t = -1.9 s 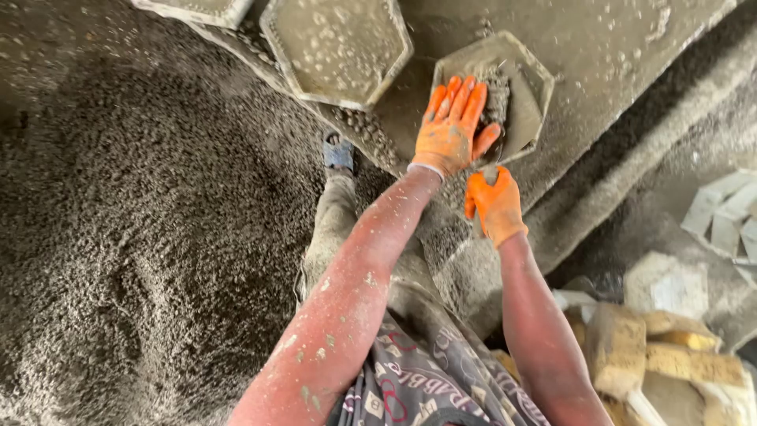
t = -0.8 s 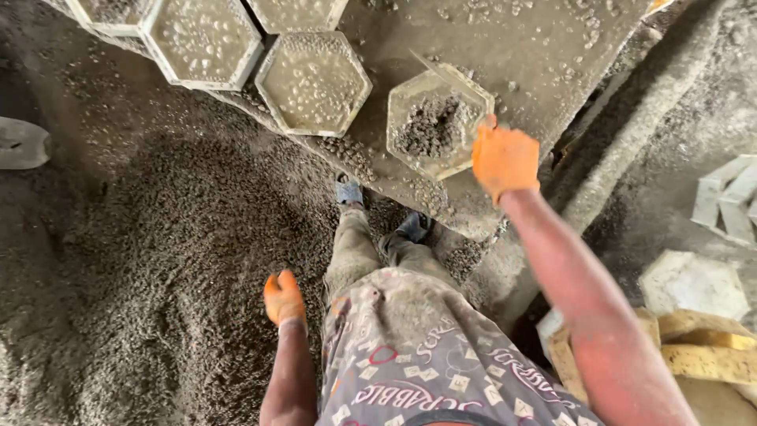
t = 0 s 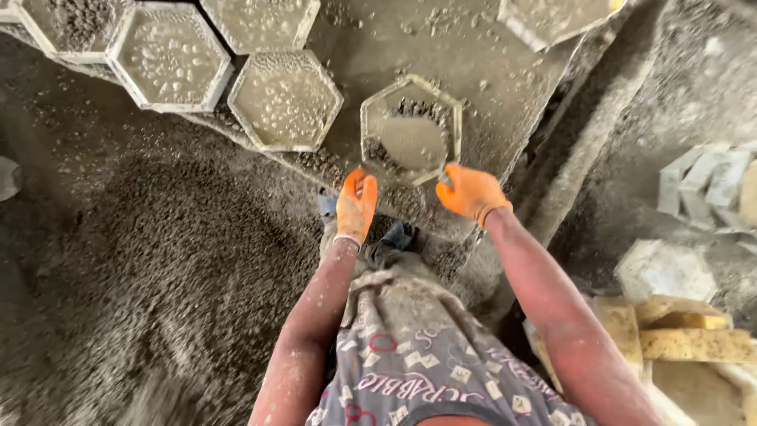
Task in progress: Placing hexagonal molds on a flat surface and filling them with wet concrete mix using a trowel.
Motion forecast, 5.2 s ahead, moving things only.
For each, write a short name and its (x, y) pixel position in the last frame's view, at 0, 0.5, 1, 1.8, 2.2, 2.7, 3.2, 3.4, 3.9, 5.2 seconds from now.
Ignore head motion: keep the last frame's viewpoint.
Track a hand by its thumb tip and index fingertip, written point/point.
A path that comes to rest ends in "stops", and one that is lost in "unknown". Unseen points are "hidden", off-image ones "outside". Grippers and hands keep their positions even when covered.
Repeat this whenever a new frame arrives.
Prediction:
metal trowel: (418, 147) (424, 132) (446, 108) (430, 139) (482, 160) (526, 216) (524, 245) (509, 223) (425, 160) (471, 59)
hexagonal plastic mold: (410, 130) (410, 130) (410, 130) (410, 130) (434, 127) (541, 83) (517, 86) stops
hexagonal plastic mold: (285, 101) (285, 101) (285, 101) (285, 101) (285, 101) (285, 101) (285, 101) (285, 101) (301, 100) (403, 91)
left hand: (371, 181)/(361, 170) (364, 190)/(356, 180) (365, 202)/(356, 191) (382, 179)/(373, 167) (398, 159)/(390, 155) (498, 99)/(478, 102) (496, 169)/(489, 174) (533, 99)/(545, 87) (269, 132)/(253, 122) (414, 118)/(388, 81)
right hand: (440, 182)/(448, 171) (449, 167)/(462, 156) (468, 144)/(484, 141) (440, 176)/(442, 186) (486, 204)/(483, 210) (521, 259)/(512, 263) (518, 277)/(509, 282) (505, 258)/(499, 259) (430, 208)/(434, 213) (457, 118)/(471, 111)

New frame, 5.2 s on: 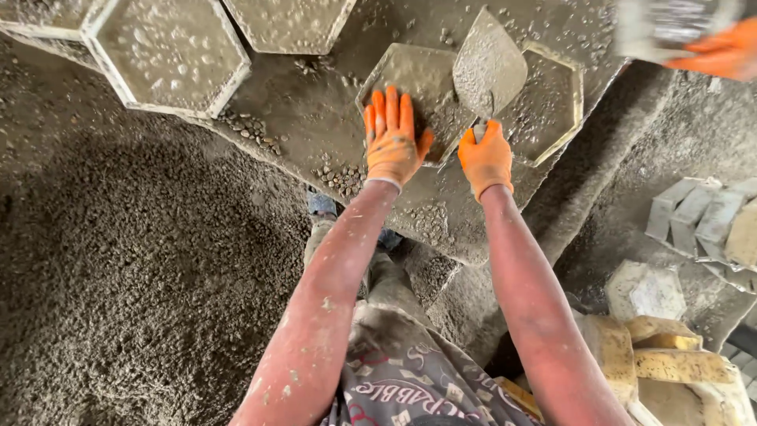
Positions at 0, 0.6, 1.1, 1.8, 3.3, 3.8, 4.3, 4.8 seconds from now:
metal trowel: (488, 73) (423, 116) (205, 301) (471, 146) (263, 8) (116, 235) (296, 32) (504, 124)
hexagonal plastic mold: (414, 101) (408, 119) stops
hexagonal plastic mold: (290, 14) (290, 14) (290, 14) (290, 14) (290, 14) (290, 14) (290, 14) (313, 16)
left hand: (428, 132)/(401, 94) (429, 116)/(405, 80) (168, 314)/(159, 314) (266, 302)/(253, 297) (274, 1)/outside (81, 284)/(76, 281) (274, 159)/(265, 149) (299, 67)/(272, 47)
right hand: (471, 133)/(485, 126) (418, 166)/(422, 166) (282, 318)/(284, 304) (463, 185)/(466, 191) (288, 67)/(297, 64) (200, 250)/(208, 234) (323, 81)/(340, 79) (482, 167)/(482, 172)

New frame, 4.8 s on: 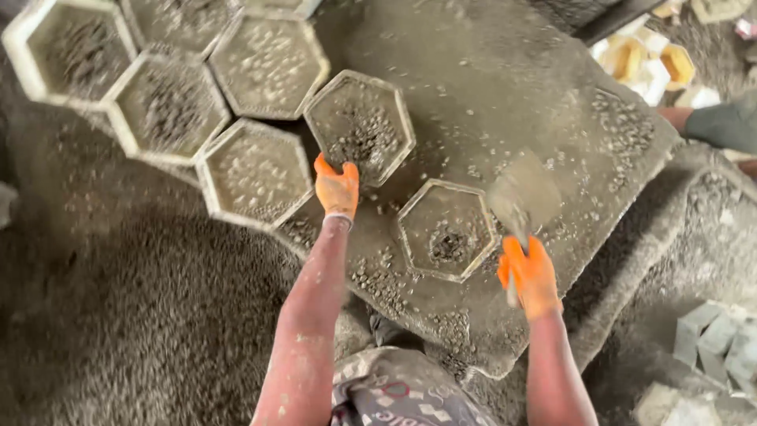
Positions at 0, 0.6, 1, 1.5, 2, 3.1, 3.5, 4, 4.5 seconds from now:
metal trowel: (523, 201) (570, 217) (594, 121) (563, 120) (574, 288) (503, 270) (464, 281) (482, 285) (431, 226)
hexagonal plastic mold: (447, 230) (447, 230) (447, 230) (440, 202) (483, 204) (553, 242) stops
hexagonal plastic mold: (360, 128) (542, 122) stops
hexagonal plastic mold: (254, 174) (254, 174) (254, 174) (254, 174) (254, 174) (265, 164) (308, 197) (425, 212) (434, 213)
left hand: (348, 163)/(328, 149) (481, 130)/(469, 119) (420, 213)/(400, 198) (418, 196)/(398, 180) (456, 205)/(448, 188) (243, 201)/(227, 197) (283, 233)/(274, 209) (389, 234)/(375, 217) (394, 246)/(387, 229)
right hand: (507, 238)/(509, 244) (550, 263)/(546, 263) (574, 164)/(563, 168) (553, 148)/(545, 163) (570, 329)/(551, 321) (492, 305)/(488, 308) (457, 323)/(454, 324) (471, 326)/(466, 323) (445, 277)/(448, 259)

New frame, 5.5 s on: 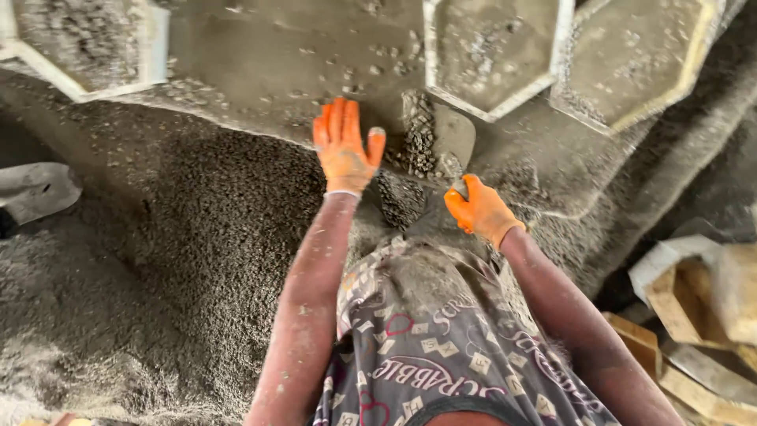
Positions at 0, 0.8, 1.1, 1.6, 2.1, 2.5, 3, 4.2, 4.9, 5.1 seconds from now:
metal trowel: (444, 144) (376, 142) (451, 120) (526, 34) (510, 99) (618, 166) (659, 116) (479, 71) (471, 67) (450, 82)
hexagonal plastic mold: (494, 45) (494, 45) (494, 45) (494, 45) (469, 40) outside outside stops
hexagonal plastic mold: outside outside outside outside outside outside outside (386, 83) (430, 86) (430, 86)
left hand: (376, 131)/(351, 103) (369, 119)/(353, 95) (433, 125)/(424, 90) (365, 166)/(355, 151) (439, 98)/(426, 87) (499, 2)/outside (517, 57)/(514, 47) (393, 142)/(393, 151) (442, 111)/(425, 76) (435, 108)/(420, 78)
right hand: (450, 195)/(455, 192) (381, 188)/(390, 189) (452, 186)/(447, 182) (501, 123)/(524, 111) (514, 152)/(502, 158) (576, 204)/(571, 199) (596, 143)/(594, 139) (480, 143)/(482, 140) (464, 130)/(476, 121) (444, 147)/(451, 140)

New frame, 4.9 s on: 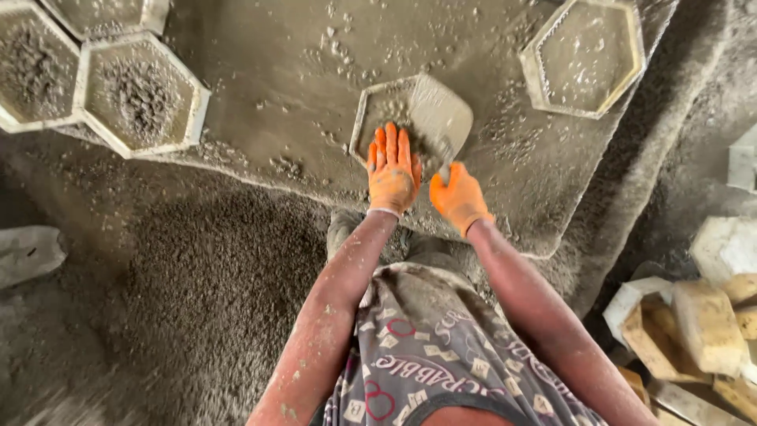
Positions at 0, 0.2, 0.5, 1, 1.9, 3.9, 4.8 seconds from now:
metal trowel: (440, 123) (422, 136) (361, 168) (323, 204) (528, 202) (507, 209) (592, 156)
hexagonal plastic mold: hidden hidden hidden hidden hidden outside (278, 66)
left hand: (416, 161)/(400, 131) (409, 157)/(395, 133) (356, 175)/(344, 151) (245, 251)/(229, 243) (377, 43)/(378, 53) outside (279, 194)/(285, 187)
right hand: (436, 177)/(449, 170) (418, 192)/(426, 187) (370, 229)/(381, 218) (359, 250)/(366, 239) (522, 257)/(514, 249) (482, 263)/(479, 254) (551, 215)/(551, 207)

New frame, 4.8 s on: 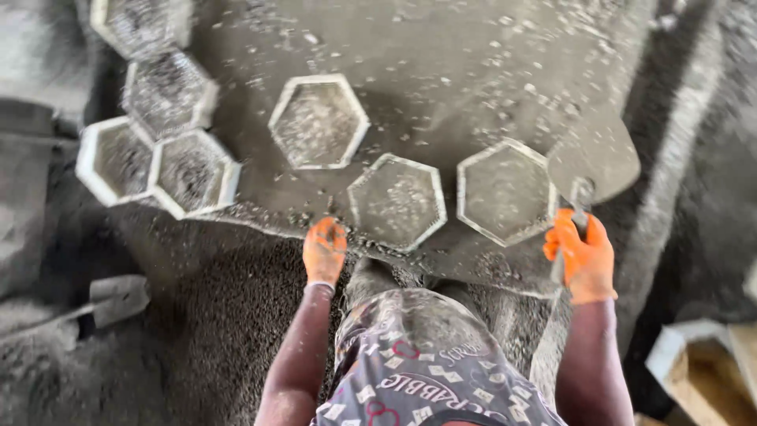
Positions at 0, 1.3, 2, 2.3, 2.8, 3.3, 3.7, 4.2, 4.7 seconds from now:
metal trowel: (590, 166) (440, 194) (370, 136) (410, 124) (401, 109) (376, 127) (404, 74) (412, 111) (405, 130)
hexagonal plastic mold: (318, 122) (335, 132) (341, 142) stops
left hand: (319, 225)/(324, 219) (317, 145)/(316, 152) (326, 334)/(335, 347) (336, 332)/(343, 341) (332, 322)/(340, 328) (326, 320)/(319, 322) (314, 306)/(302, 311) (322, 291)/(314, 289) (302, 197)/(307, 188)
right hand: (561, 223)/(561, 217) (437, 243)/(446, 238) (390, 184)/(403, 178) (428, 166)/(441, 154) (414, 160)/(426, 145) (401, 171)/(414, 158) (411, 132)/(422, 133) (428, 156)/(441, 149) (425, 165)/(439, 164)

